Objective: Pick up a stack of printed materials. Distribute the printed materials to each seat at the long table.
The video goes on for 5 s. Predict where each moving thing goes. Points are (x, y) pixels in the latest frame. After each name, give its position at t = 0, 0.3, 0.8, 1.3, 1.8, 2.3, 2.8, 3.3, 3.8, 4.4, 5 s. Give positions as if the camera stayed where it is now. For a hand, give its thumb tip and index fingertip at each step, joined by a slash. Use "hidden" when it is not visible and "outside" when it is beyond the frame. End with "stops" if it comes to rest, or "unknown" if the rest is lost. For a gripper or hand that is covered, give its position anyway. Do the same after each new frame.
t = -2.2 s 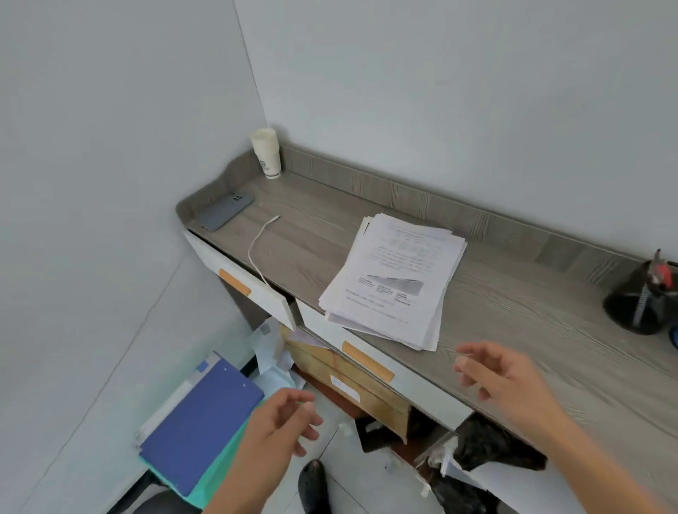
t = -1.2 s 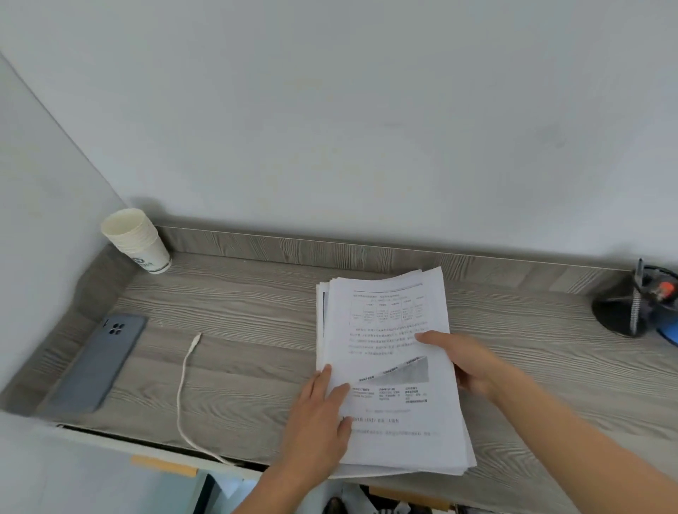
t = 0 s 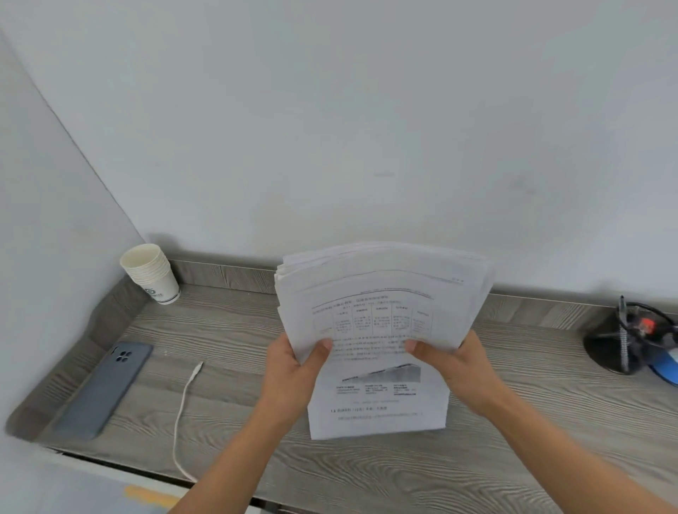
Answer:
stack of printed papers: (379, 339) (381, 357) (383, 334) (355, 409) (322, 494) outside hidden hidden hidden hidden hidden
left hand: (329, 341)/(329, 324) (337, 353)/(340, 334) (347, 354)/(345, 329) (310, 420)/(317, 398) outside/(268, 510) unknown
right hand: (406, 345)/(403, 318) (406, 358)/(402, 333) (404, 358)/(403, 329) (382, 397)/(373, 383) (347, 462)/(337, 451) outside unknown

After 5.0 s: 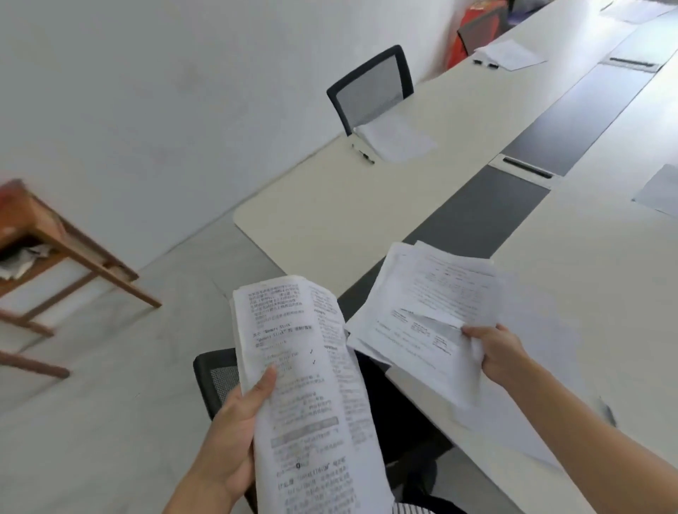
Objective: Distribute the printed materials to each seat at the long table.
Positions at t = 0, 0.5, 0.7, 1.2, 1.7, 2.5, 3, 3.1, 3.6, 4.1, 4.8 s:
stack of printed papers: (307, 403) (300, 368) (309, 365) (399, 472) outside hidden outside outside outside outside outside
handout with table and wedge chart: (429, 318) (404, 297) (406, 285) stops
left hand: (281, 373)/(301, 365) (271, 353)/(285, 349) (274, 346)/(292, 341) (343, 415)/(365, 409) outside unknown
right hand: (460, 334)/(465, 323) (430, 297)/(437, 296) (434, 298)/(448, 290) (489, 466)/(483, 467) outside unknown

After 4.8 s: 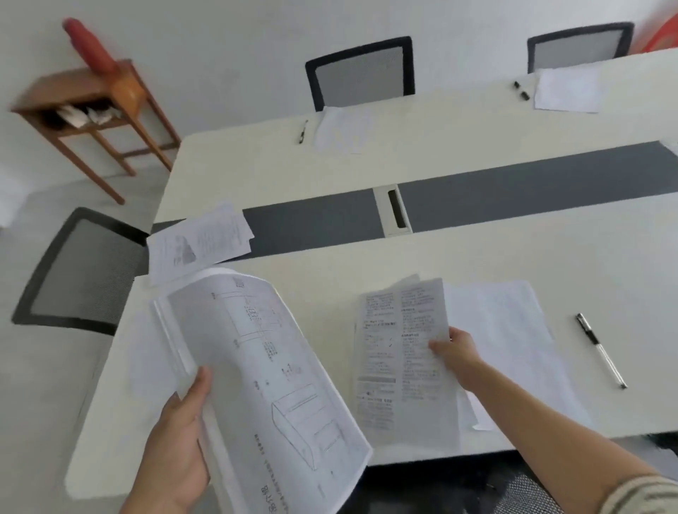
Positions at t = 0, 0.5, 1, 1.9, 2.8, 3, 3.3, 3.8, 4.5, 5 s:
stack of printed papers: (265, 387) (321, 374) (484, 437) outside outside outside outside outside outside outside
handout with two-column text: (406, 360) (412, 334) stops
left hand: (209, 368)/(224, 355) (273, 349)/(287, 341) (401, 371)/(427, 381) outside outside outside outside outside outside outside
right hand: (435, 349)/(426, 341) (407, 339)/(402, 345) (565, 449)/(547, 451) outside outside outside outside outside outside unknown

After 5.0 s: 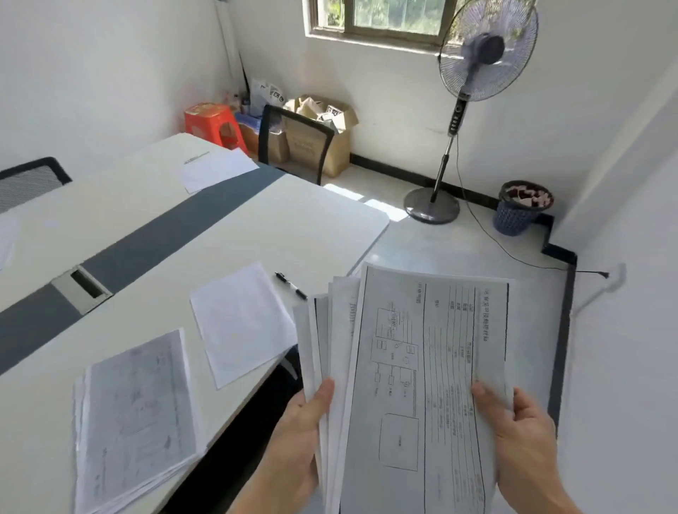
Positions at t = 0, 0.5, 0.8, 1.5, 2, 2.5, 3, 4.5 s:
stack of printed papers: (408, 392) (465, 280) (480, 211) (466, 151) (386, 126) (332, 149) (316, 144) (332, 75)
handout with schematic and form: hidden (478, 303) (505, 239) (480, 173) (409, 146) (341, 160) (269, 189) (256, 219)
left hand: (335, 378)/(356, 382) (421, 261)/(418, 277) (453, 187)/(456, 208) (451, 133)/(449, 147) (379, 114)/(374, 128) (322, 142)/(317, 152) (311, 141)/(309, 150) (319, 72)/(317, 80)
right hand: (474, 386)/(474, 386) (518, 283)/(511, 283) (542, 214)/(537, 216) (509, 143)/(499, 153) (430, 129)/(425, 132) (348, 133)/(346, 138) (270, 160)/(268, 163) (338, 72)/(335, 79)

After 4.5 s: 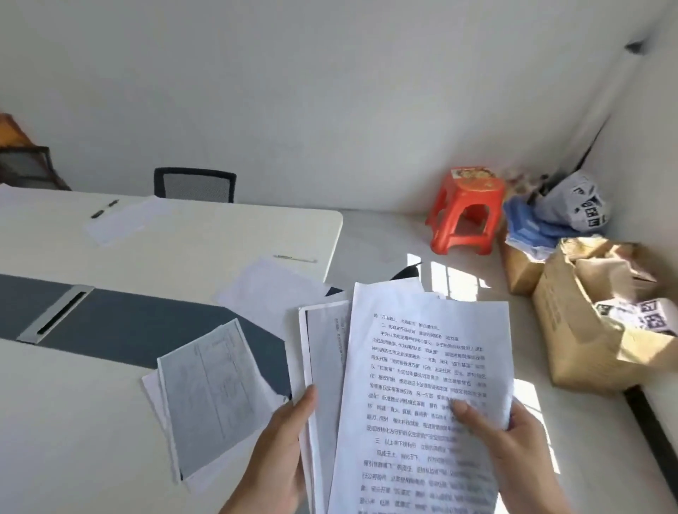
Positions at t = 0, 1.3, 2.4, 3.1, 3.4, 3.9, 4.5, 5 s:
stack of printed papers: (408, 403) (577, 165) (383, 113) (293, 101) (274, 118) (232, 139) (218, 160) (211, 160)
handout with dense text: hidden (562, 224) (408, 145) (319, 142) (285, 151) (231, 168) (182, 238) (184, 240)
left hand: (323, 391)/(339, 381) (541, 154)/(530, 163) (380, 114)/(374, 110) (298, 104)/(298, 103) (273, 117)/(274, 119) (230, 142)/(226, 141) (223, 157)/(223, 160) (222, 158)/(218, 161)
right hand: (440, 414)/(456, 396) (604, 176)/(617, 169) (425, 107)/(421, 112) (327, 102)/(322, 106) (291, 111)/(287, 115) (230, 127)/(221, 128) (172, 193)/(166, 198) (166, 199)/(155, 206)

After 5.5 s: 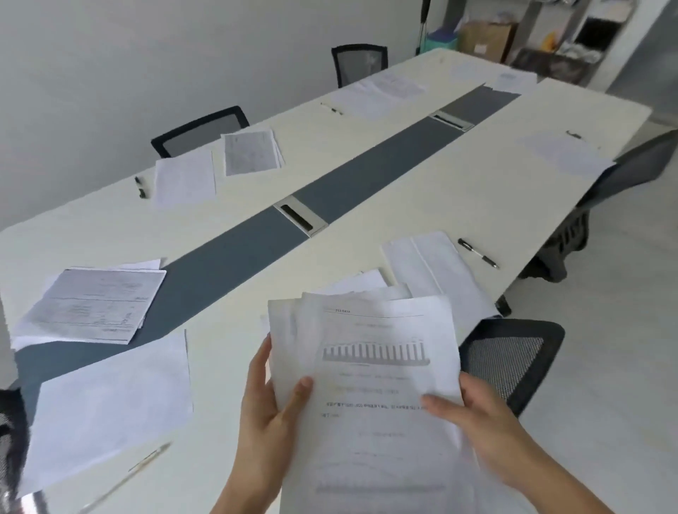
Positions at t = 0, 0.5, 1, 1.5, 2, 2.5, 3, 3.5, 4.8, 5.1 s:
stack of printed papers: (373, 408) (599, 411) outside outside outside (623, 141) (544, 186) (547, 174) stops
blank white sheet: (567, 153) (567, 153) (567, 153) (567, 153) (567, 153) (567, 153) (567, 153) (571, 154) (571, 144) (577, 137)
left hand: (314, 375)/(282, 332) (604, 402)/(574, 363) outside outside outside (639, 159)/(637, 158) (607, 160)/(606, 158) (597, 148)/(585, 149) (589, 175)/(576, 163) (582, 163)/(565, 159)
right hand: (417, 404)/(413, 383) outside/(663, 436) outside outside outside (668, 123)/(658, 112) (581, 160)/(568, 163) (591, 138)/(580, 135) (594, 156)/(572, 143) (592, 145)/(575, 134)

